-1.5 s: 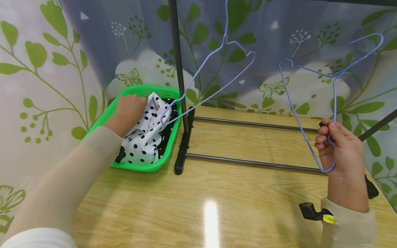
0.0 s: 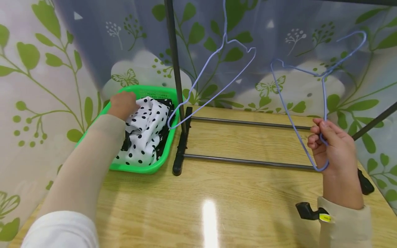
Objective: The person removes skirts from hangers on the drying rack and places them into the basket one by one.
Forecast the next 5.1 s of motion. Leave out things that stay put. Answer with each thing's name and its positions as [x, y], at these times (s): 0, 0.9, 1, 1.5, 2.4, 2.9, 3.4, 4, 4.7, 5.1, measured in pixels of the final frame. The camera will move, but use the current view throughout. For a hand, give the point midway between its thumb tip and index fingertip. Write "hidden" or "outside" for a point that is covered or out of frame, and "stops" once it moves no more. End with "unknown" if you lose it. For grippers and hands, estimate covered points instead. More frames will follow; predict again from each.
white skirt with black polka dots: [143, 132] [122, 124] stops
blue wire hanger: [309, 96] [307, 96] [307, 95] [306, 95] [304, 98] [303, 98] [305, 93] [300, 85] [282, 74] [274, 73]
left hand: [139, 107] [141, 76] [141, 72] [139, 61] [180, 74] [185, 80] stops
right hand: [312, 121] [310, 120] [310, 120] [309, 120] [306, 121] [305, 121] [306, 121] [301, 115] [283, 101] [275, 98]

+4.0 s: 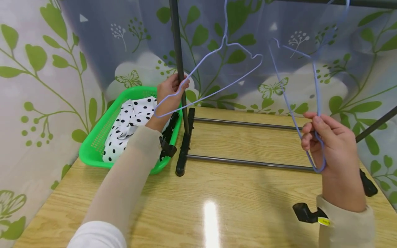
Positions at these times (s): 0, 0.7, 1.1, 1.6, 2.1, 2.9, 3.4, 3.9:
blue wire hanger: [304, 86] [285, 75] [278, 74] [262, 79] [252, 79] [248, 76] [259, 74] hidden
right hand: [305, 116] [287, 102] [279, 100] [265, 101] [252, 101] [238, 104] [238, 100] unknown

